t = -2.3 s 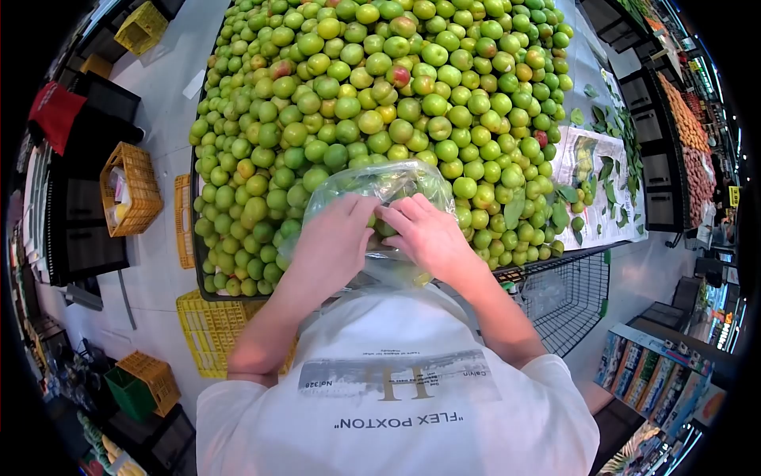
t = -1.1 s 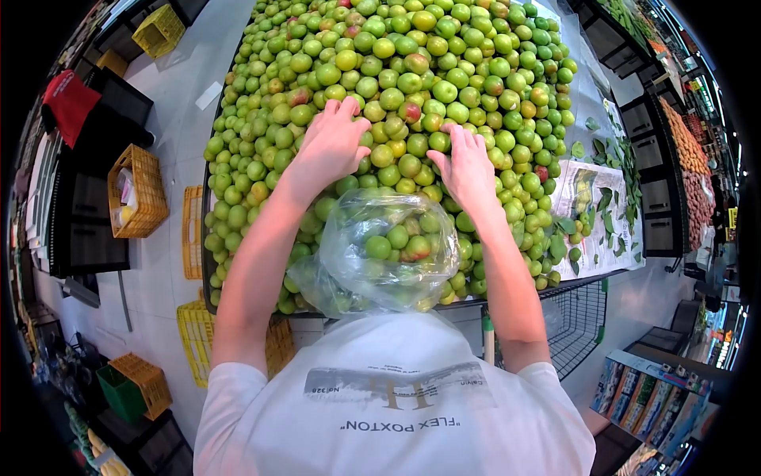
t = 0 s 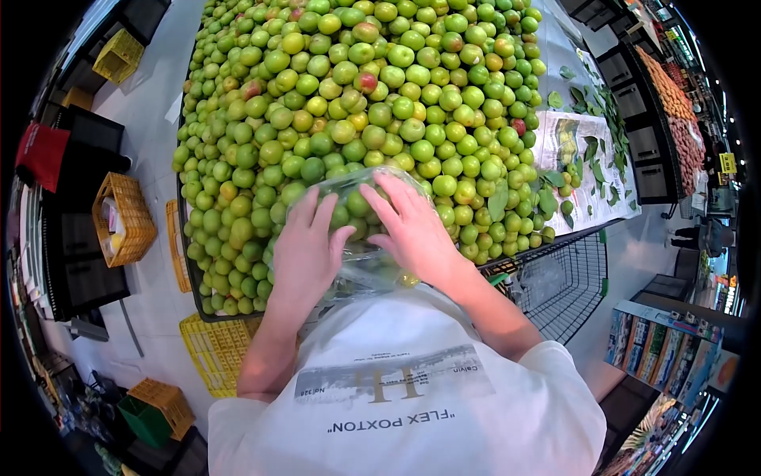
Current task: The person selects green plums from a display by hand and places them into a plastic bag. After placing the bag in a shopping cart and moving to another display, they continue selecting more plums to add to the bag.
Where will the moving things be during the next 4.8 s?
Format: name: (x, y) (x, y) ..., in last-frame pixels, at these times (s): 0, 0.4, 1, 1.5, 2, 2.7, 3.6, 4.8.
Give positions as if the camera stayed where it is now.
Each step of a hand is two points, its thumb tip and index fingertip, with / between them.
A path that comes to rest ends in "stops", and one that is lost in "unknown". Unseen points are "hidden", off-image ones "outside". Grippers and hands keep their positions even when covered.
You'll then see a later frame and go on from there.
clear plastic bag of plums: (363, 228) (363, 228) (363, 228) (363, 228) (363, 228) (342, 233) (352, 244) (368, 231)
red-blushed green plum: (366, 82) (366, 82) (366, 76) (381, 200) hidden hidden hidden hidden
pair of green plums: hidden hidden hidden (436, 182) (381, 207) hidden hidden hidden
left hand: (346, 229)/(332, 198) (339, 181)/(332, 155) (368, 111)/(374, 75) (376, 217)/(385, 181) (379, 272)/(364, 219) (357, 303)/(356, 304) (285, 269)/(293, 255) (308, 290)/(334, 268)
right hand: (376, 239)/(363, 190) (427, 166)/(432, 135) (402, 125)/(400, 100) (443, 162)/(422, 146) (375, 232)/(374, 194) (370, 274)/(346, 231) (403, 187)/(410, 188) (447, 117)/(450, 89)

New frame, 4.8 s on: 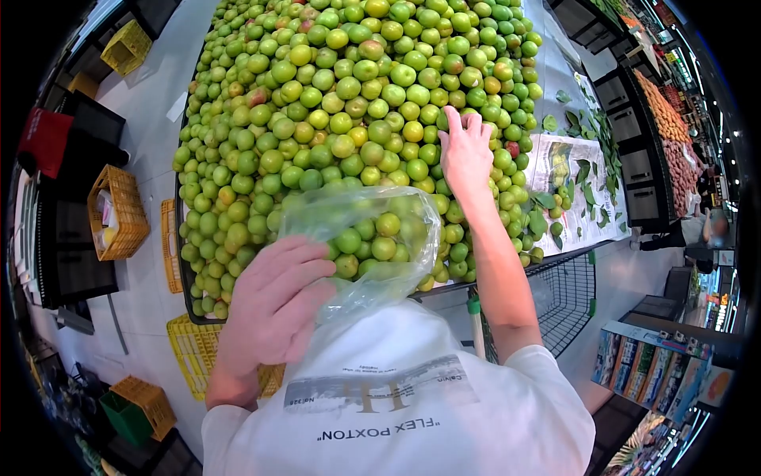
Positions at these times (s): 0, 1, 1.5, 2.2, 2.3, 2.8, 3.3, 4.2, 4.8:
clear plastic bag of plums: (363, 244) (350, 251) (352, 252) (354, 248) (354, 248) (354, 248) (354, 248) (333, 238) (334, 240)
yellow-green plum: hidden hidden hidden (372, 149) (373, 153) (347, 238) hidden hidden hidden
green plum: hidden hidden hidden hidden hidden hidden (419, 191) (351, 215) hidden
left hand: (302, 296)/(330, 277) (383, 156)/(387, 121) (373, 173)/(393, 139) (369, 170)/(382, 145) (377, 174)/(388, 142) (342, 259)/(352, 231) (321, 255)/(323, 215) (314, 133)/(306, 128) (352, 91)/(349, 34)
right hand: (444, 137)/(448, 110) (374, 260)/(345, 233) (390, 239)/(388, 218) (420, 185)/(415, 156) (420, 184)/(417, 157) (415, 181)/(415, 166) (417, 210)/(419, 177) (361, 208)/(352, 176) (368, 88)/(359, 54)

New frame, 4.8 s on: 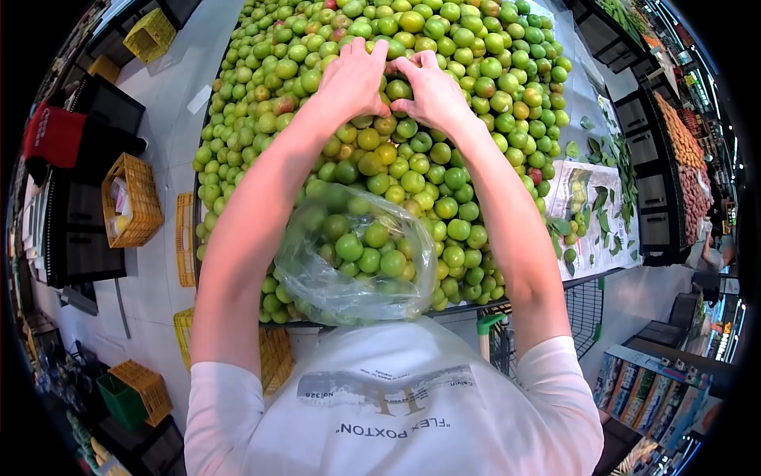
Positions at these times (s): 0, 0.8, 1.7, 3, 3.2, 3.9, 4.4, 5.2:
green plum: (398, 90) (400, 93) (369, 265) hidden hidden hidden hidden hidden
green plum: hidden hidden hidden hidden hidden hidden (502, 144) (352, 294)
left hand: (383, 108)/(383, 49) (388, 112)/(388, 83) (381, 121)/(386, 97) (307, 232)/(295, 204) (299, 228)/(291, 222) (307, 209)/(300, 204) (382, 307)/(375, 271) (349, 324)/(352, 324)
right hand: (399, 106)/(392, 70) (405, 122)/(403, 77) (370, 287)/(362, 247) (409, 264)/(409, 232) (402, 259)/(397, 228) (448, 188)/(452, 168) (487, 160)/(493, 131) (359, 310)/(341, 291)

